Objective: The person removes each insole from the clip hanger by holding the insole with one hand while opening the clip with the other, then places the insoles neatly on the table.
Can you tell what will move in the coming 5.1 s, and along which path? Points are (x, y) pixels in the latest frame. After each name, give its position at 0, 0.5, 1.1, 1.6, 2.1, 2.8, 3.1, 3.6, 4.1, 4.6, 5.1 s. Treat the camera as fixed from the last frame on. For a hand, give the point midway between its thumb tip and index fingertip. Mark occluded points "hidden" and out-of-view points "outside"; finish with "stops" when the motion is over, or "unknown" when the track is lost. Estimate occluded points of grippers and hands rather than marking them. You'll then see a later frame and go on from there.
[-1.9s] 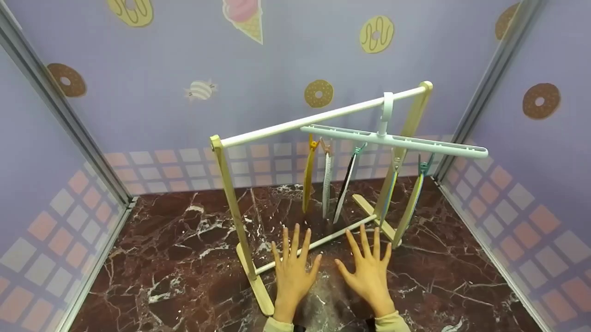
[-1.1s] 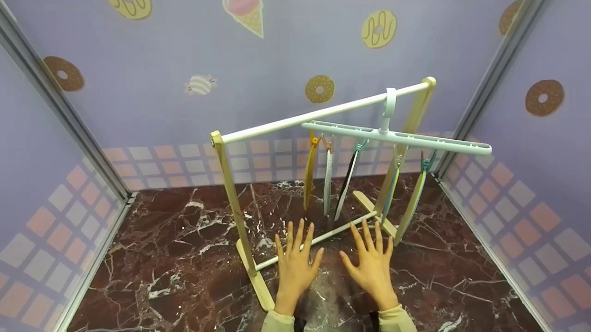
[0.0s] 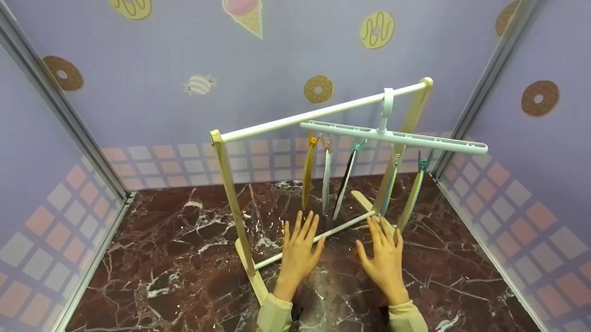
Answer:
left hand: (318, 222) (323, 224) (334, 229) (343, 230) (355, 227) (369, 230) (372, 229) (380, 225) (388, 224) (392, 223) (395, 222)
right hand: (359, 226) (370, 223) (387, 217) (400, 213) (414, 206) (429, 190) (430, 184) (431, 176) (430, 167) (430, 163) (428, 161)

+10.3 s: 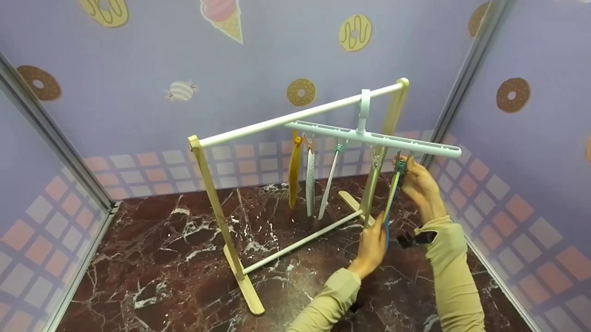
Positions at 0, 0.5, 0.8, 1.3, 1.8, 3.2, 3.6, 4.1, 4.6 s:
blue and yellow insole: (390, 207) (388, 210) (387, 211) (383, 213) (378, 216) (360, 220) (352, 219) (342, 216) (335, 218)
left hand: (379, 216) (379, 216) (377, 216) (374, 217) (371, 221) (353, 226) (345, 226) (335, 222) (329, 224)
right hand: (401, 154) (402, 152) (401, 152) (400, 153) (402, 152) (410, 152) (415, 161) (411, 171) (401, 183)

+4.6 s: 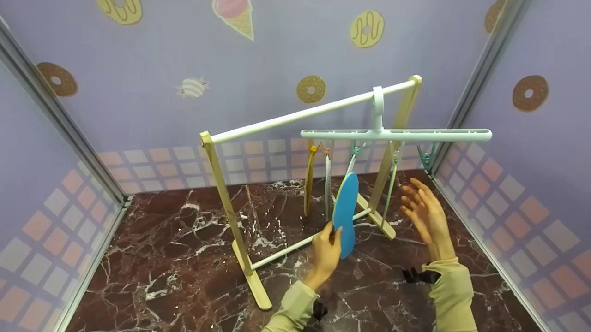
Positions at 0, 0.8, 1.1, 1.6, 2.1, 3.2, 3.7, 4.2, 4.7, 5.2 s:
blue and yellow insole: (344, 216) (334, 220) (328, 224) (319, 227) (307, 229) (280, 237) (269, 245) (251, 248) (216, 246) (201, 243)
left hand: (338, 221) (327, 227) (321, 230) (309, 232) (298, 232) (268, 239) (256, 246) (236, 248) (207, 248) (193, 251)
right hand: (412, 182) (396, 198) (391, 203) (389, 207) (387, 213) (390, 216) stops

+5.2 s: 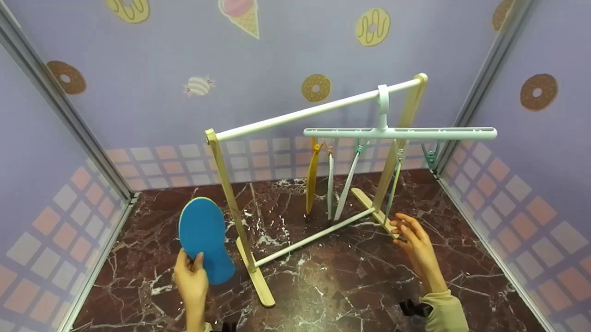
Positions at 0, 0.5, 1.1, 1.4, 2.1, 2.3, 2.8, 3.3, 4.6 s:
blue and yellow insole: (206, 240) (212, 240) (212, 246) (213, 250) (221, 261) (220, 262) (221, 266) stops
left hand: (198, 247) (201, 244) (201, 245) (204, 245) (210, 249) (210, 251) (211, 254) stops

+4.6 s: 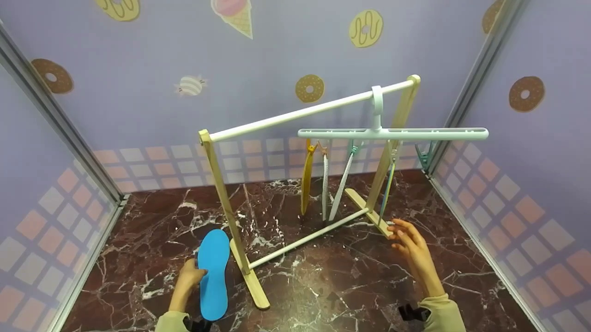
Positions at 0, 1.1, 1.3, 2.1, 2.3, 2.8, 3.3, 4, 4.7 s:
left hand: (202, 261) (196, 252) (195, 245) (200, 233) (203, 232) (222, 232) (248, 228) (272, 223) (294, 218)
right hand: (391, 221) (393, 222) (392, 222) (394, 223) (394, 222) (394, 223) (394, 221) (396, 215) (395, 205)

